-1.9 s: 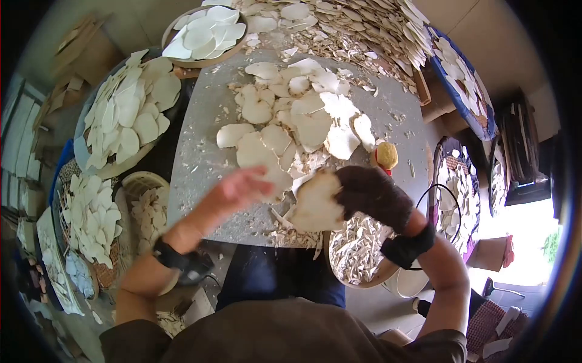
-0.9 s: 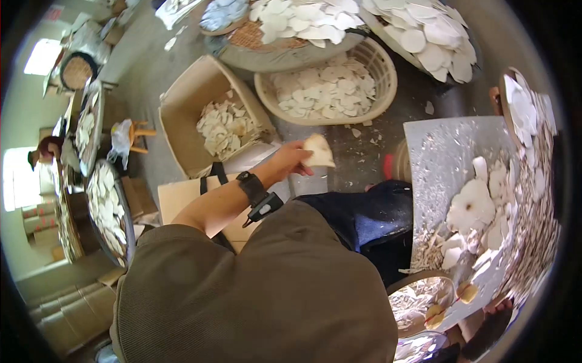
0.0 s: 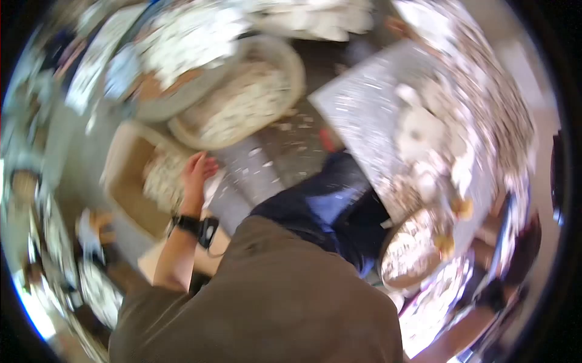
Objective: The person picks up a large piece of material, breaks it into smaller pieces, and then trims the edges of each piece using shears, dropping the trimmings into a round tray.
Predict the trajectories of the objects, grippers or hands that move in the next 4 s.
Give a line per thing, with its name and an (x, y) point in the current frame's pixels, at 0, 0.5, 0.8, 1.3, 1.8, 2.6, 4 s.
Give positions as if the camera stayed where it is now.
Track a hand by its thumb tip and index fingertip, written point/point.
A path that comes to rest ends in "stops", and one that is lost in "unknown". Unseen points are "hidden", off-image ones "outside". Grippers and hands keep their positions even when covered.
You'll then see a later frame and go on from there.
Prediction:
shears with yellow padded red handles: (452, 224) (452, 224) (452, 224) (452, 224) (461, 251) (384, 257) (368, 263)
left hand: (202, 157)/(205, 154) (360, 197)/(366, 193) (381, 230)/(387, 227) (386, 210)/(390, 204) (425, 221)/(440, 197) (378, 264)/(394, 253) (423, 198)/(433, 200)

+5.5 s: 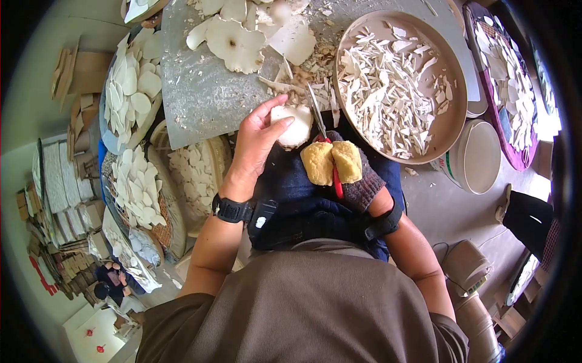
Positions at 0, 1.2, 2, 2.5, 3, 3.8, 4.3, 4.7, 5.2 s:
shears with yellow padded red handles: (327, 147) (322, 151) (323, 145) (327, 147) (322, 146) (325, 144) (327, 149) (328, 142) (337, 159)
small rounded white slice: (292, 125) (289, 112) (287, 101) (294, 105) (288, 105) (296, 109) (296, 109) (302, 113) (306, 97)
left hand: (291, 120)/(285, 99) (290, 110)/(285, 93) (287, 105)/(276, 84) (293, 104)/(290, 87) (285, 103)/(278, 90) (293, 106)/(288, 91) (295, 104)/(296, 94) (301, 106)/(301, 92) (314, 94)/(312, 80)
right hand: (319, 170)/(313, 147) (314, 171)/(310, 156) (314, 163)/(308, 151) (315, 171)/(314, 158) (313, 169)/(313, 153) (314, 163)/(312, 154) (317, 171)/(315, 156) (318, 163)/(316, 153) (331, 177)/(335, 163)

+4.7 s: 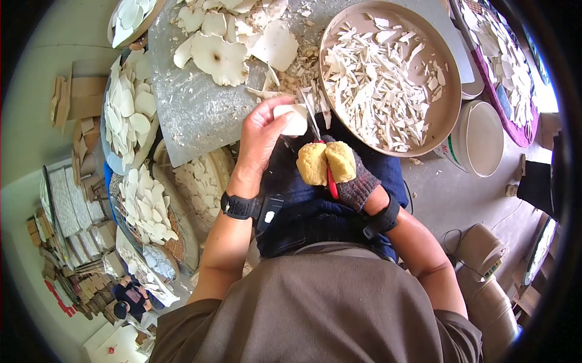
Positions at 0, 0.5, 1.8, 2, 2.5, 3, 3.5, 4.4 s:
shears with yellow padded red handles: (321, 145) (330, 162) (328, 166) (332, 154) (326, 155) (322, 160) stops
small rounded white slice: (291, 119) (296, 103) hidden hidden hidden hidden hidden hidden
scalloped slice with dark center spot: (217, 58) (217, 58) (217, 58) (217, 58) (195, 57) hidden hidden hidden
left hand: (289, 113)/(287, 98) (299, 100)/(296, 85) (283, 98)/(278, 79) (263, 89)/(258, 82) (213, 76)/(198, 66) (155, 65)/(167, 48) (269, 6)/outside (242, 13)/outside
right hand: (313, 167)/(310, 157) (325, 180)/(329, 165) (322, 169)/(314, 162) (328, 162)/(319, 154) (329, 163)/(321, 158) (327, 190)/(323, 165) (314, 175)/(316, 169) (316, 182)/(315, 172)

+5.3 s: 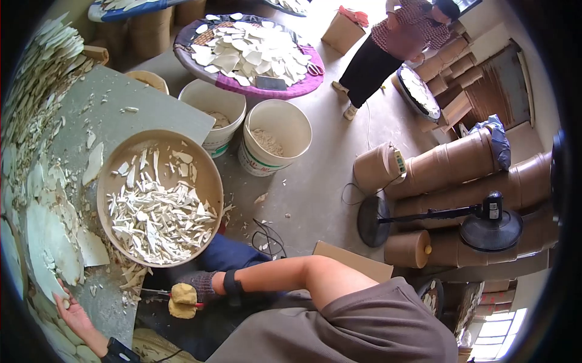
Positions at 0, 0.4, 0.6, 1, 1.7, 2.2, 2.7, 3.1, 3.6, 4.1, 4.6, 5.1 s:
shears with yellow padded red handles: (175, 296) (177, 294) (176, 292) (177, 293) (168, 300) (145, 304) (141, 307) (141, 307) (146, 311) (158, 296) stops
large ragged white slice: (50, 245) (47, 232) (55, 247) (49, 278) (91, 270) (96, 270) (96, 268) (95, 269) (91, 266) stops
angular white slice piece: hidden hidden hidden hidden hidden hidden hidden (110, 310) (120, 306) (121, 291) stops
left hand: (55, 294)/(56, 283) (49, 283)/(45, 272) (53, 293)/(50, 284) (60, 324)/(53, 314) (102, 315)/(88, 311) (106, 317)/(91, 312) (106, 309)/(92, 310) (110, 311)/(94, 308) (118, 311)/(98, 297) (121, 295)/(104, 289) (126, 296)/(105, 288) (124, 301)/(110, 292)
right hand: (180, 306)/(183, 303) (183, 299)/(183, 300) (184, 301)/(182, 299) (185, 303)/(180, 298) (175, 305)/(169, 303) (148, 301)/(143, 307) (146, 315)/(147, 318) (142, 306)/(141, 313) (158, 324)/(147, 315) (166, 311)/(162, 303) (163, 308)/(161, 302) (164, 311)/(166, 306)

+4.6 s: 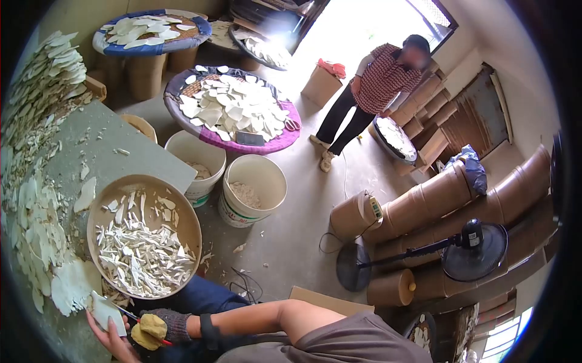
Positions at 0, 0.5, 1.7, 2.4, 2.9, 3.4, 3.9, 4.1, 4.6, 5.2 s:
shears with yellow padded red handles: (142, 323) (142, 323) (135, 334) (131, 330) (130, 331) (137, 333) (144, 331) (139, 332) (163, 341) (169, 336)
angular white slice piece: (107, 314) (104, 318) (99, 334) (100, 331) (101, 331) (106, 333) (109, 334) (110, 337) (100, 259) hidden
left hand: (108, 319)/(88, 308) (105, 324)/(92, 314) (100, 340)/(87, 332) (98, 332)/(90, 325) (98, 334)/(85, 326) (106, 336)/(95, 324) (109, 337)/(99, 324) (108, 338)/(99, 328) (99, 280)/(92, 245) (77, 205)/(77, 211)
right hand: (143, 334)/(141, 330) (144, 336)/(146, 333) (141, 340)/(138, 343) (139, 343)/(134, 342) (139, 344)/(133, 342) (151, 348)/(145, 345) (153, 344)/(148, 344) (149, 345)/(144, 342) (166, 347)/(170, 350) (167, 340)/(179, 343)

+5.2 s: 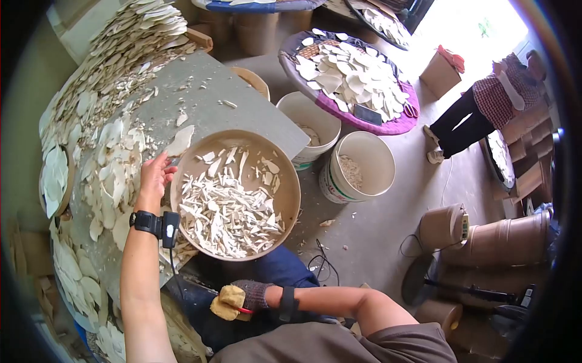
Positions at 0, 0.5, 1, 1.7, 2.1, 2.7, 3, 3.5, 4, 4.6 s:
shears with yellow padded red handles: (223, 297) (221, 299) (224, 294) (219, 292) (207, 287) (204, 293) (211, 292) (220, 281) (209, 292) (209, 296)
heart-shaped white slice: (180, 141) (180, 141) (183, 138) (130, 219) (167, 280) (158, 276) (165, 270) (162, 272) (154, 275) (158, 274)
left hand: (166, 152)/(165, 157) (161, 158)/(161, 153) (177, 154)/(159, 149) (120, 228)/(117, 214) (164, 292)/(149, 269) (159, 284)/(141, 271) (165, 278)/(147, 262) (151, 283)/(149, 278) (154, 286)/(136, 275) (161, 282)/(144, 269)
right hand: (220, 301)/(229, 306) (225, 309)/(224, 305) (228, 304)/(227, 304) (220, 299)/(225, 307) (213, 307)/(201, 298) (210, 289)/(202, 294) (216, 294)/(209, 295) (231, 288)/(220, 289) (216, 288)/(208, 292) (212, 306)/(207, 304)

